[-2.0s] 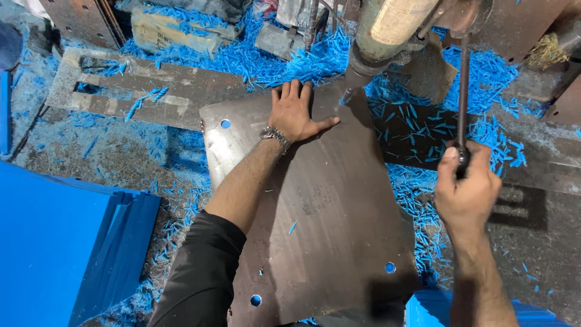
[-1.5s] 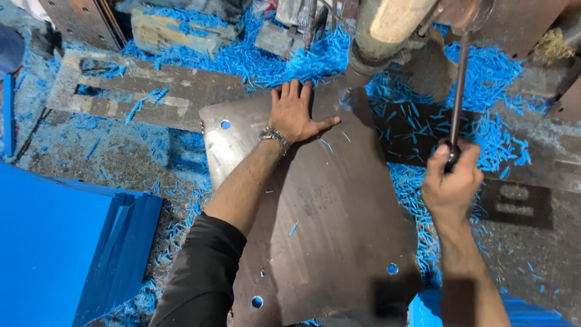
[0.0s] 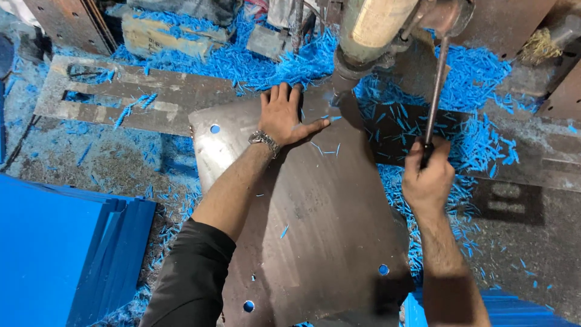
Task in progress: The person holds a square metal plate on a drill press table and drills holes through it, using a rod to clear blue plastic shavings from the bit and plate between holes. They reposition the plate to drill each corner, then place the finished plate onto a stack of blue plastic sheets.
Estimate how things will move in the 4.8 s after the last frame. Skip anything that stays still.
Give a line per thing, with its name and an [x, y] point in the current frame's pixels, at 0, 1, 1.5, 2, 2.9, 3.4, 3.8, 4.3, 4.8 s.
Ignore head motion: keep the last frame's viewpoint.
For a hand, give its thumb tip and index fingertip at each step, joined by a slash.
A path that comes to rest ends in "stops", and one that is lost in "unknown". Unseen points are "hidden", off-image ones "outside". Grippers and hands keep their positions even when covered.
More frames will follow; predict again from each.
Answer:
drill press feed lever with black knob: [436, 95] [429, 93] [427, 90] [425, 86] [425, 78] [420, 74] [423, 68] [422, 64] [420, 61]
right hand: [416, 147]/[425, 146] [404, 140]/[416, 140] [401, 134]/[413, 135] [401, 124]/[414, 123] [399, 108]/[414, 104] [394, 96]/[421, 90] [395, 88]/[421, 82] [399, 74]/[425, 67] [404, 71]/[429, 57]

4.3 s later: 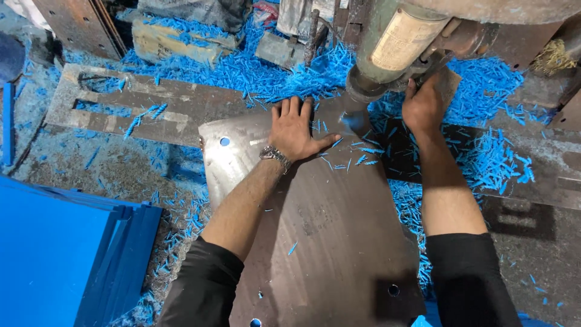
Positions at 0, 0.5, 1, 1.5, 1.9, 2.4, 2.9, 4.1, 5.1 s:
square brown metal plate with corner holes: [314, 223] [314, 223] [314, 223] [314, 223] [314, 223] [314, 223] [314, 223] [304, 233] [231, 237]
drill press feed lever with black knob: [432, 70] [430, 66] [429, 60] [427, 67] [428, 68] [428, 75] [458, 97] [455, 110] [455, 110]
left hand: [336, 137]/[309, 99] [338, 139]/[309, 100] [336, 139]/[308, 100] [337, 139]/[310, 100] [336, 140]/[309, 101] [337, 142]/[310, 103] [341, 141]/[310, 102] outside [105, 290]/[88, 282]
right hand: [410, 80]/[436, 73] [414, 77]/[441, 64] [415, 73]/[439, 51] [421, 50]/[419, 54] [435, 43]/[435, 33] [409, 94]/[423, 83] outside [405, 265]/[412, 259] [315, 264]/[328, 253]

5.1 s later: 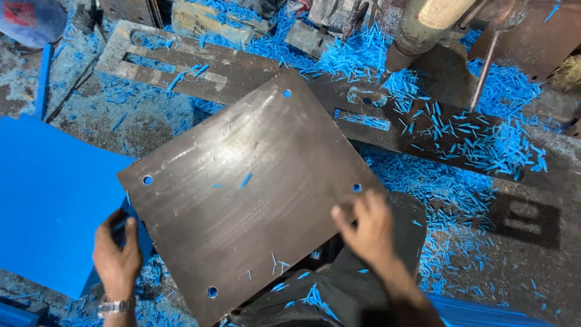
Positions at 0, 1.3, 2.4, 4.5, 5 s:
square brown metal plate with corner holes: [252, 191] [279, 205] [303, 172] [307, 169] [307, 169]
drill press feed lever with black knob: [485, 71] [485, 71] [485, 71] [554, 60] [531, 82]
left hand: [133, 222]/[118, 215] [175, 177]/[178, 187] [205, 146]/[204, 155] [370, 119]/[341, 79] [369, 120]/[341, 79]
right hand: [333, 215]/[345, 207] [373, 278]/[378, 245] [396, 237]/[403, 206] outside [546, 131]/[556, 125]

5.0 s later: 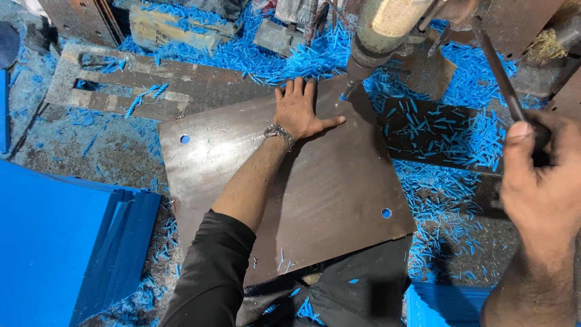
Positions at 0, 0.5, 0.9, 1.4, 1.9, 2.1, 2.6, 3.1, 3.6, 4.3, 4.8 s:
drill press feed lever with black knob: [499, 77] [484, 86] [475, 88] [471, 89] [470, 90] [470, 89] [466, 90] [462, 90] [456, 95] [453, 89] [447, 90]
right hand: [518, 129]/[529, 120] [492, 141]/[509, 135] [476, 147]/[492, 137] [468, 149]/[485, 138] [462, 149]/[477, 140] [463, 149]/[477, 138] [459, 148]/[476, 139] [452, 149]/[469, 139] [444, 144]/[453, 149] [436, 142]/[447, 143] [429, 137]/[438, 139]

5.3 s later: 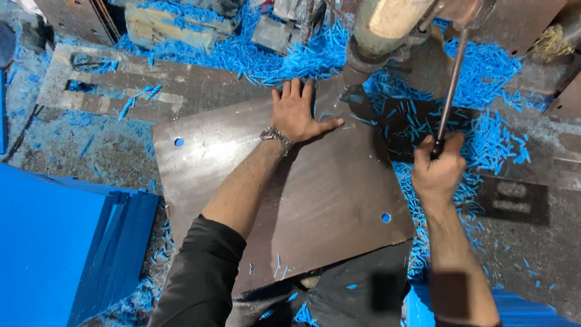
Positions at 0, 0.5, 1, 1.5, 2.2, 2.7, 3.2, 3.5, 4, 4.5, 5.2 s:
drill press feed lever with black knob: [451, 89] [442, 91] [440, 89] [440, 88] [437, 79] [436, 77] [435, 73] [433, 69] [433, 66] [432, 63] [429, 54]
right hand: [428, 139]/[438, 140] [421, 136]/[431, 138] [417, 130]/[425, 134] [418, 129]/[426, 132] [409, 116]/[420, 117] [412, 112]/[420, 112] [411, 103]/[422, 100] [406, 98]/[423, 98] [407, 87]/[427, 84] [407, 79]/[433, 74] [412, 63]/[435, 56]

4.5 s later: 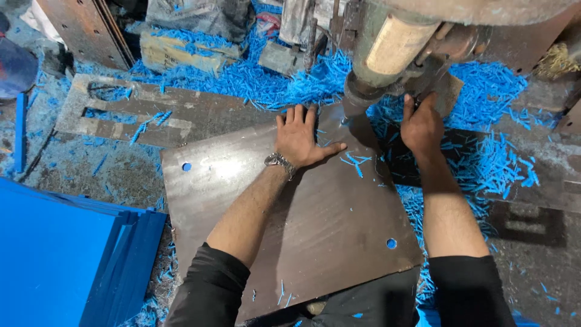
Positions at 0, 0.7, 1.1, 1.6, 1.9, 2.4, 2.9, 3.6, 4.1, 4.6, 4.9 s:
square brown metal plate with corner holes: [286, 209] [286, 209] [286, 209] [286, 209] [286, 209] [286, 209] [286, 209] [284, 243] [291, 237] [285, 248] [249, 227]
drill press feed lever with black knob: [432, 84] [429, 75] [428, 74] [425, 75] [421, 76] [441, 70] [442, 111] [451, 103] stops
left hand: [343, 149]/[314, 106] [342, 150]/[312, 109] [342, 149]/[313, 108] [341, 154]/[312, 111] [341, 152]/[311, 111] [342, 152]/[313, 112] [342, 150]/[313, 110] [357, 172]/[325, 125] outside outside/[280, 301] [181, 303]/[189, 263]
right hand: [408, 99]/[433, 94] [412, 84]/[434, 77] [414, 87]/[440, 68] [409, 69]/[417, 69] [412, 67]/[421, 77] [426, 80]/[432, 86] [402, 160]/[427, 168] [524, 144]/[499, 140] [432, 200]/[440, 192] [388, 222]/[411, 225] [356, 244]/[370, 251]

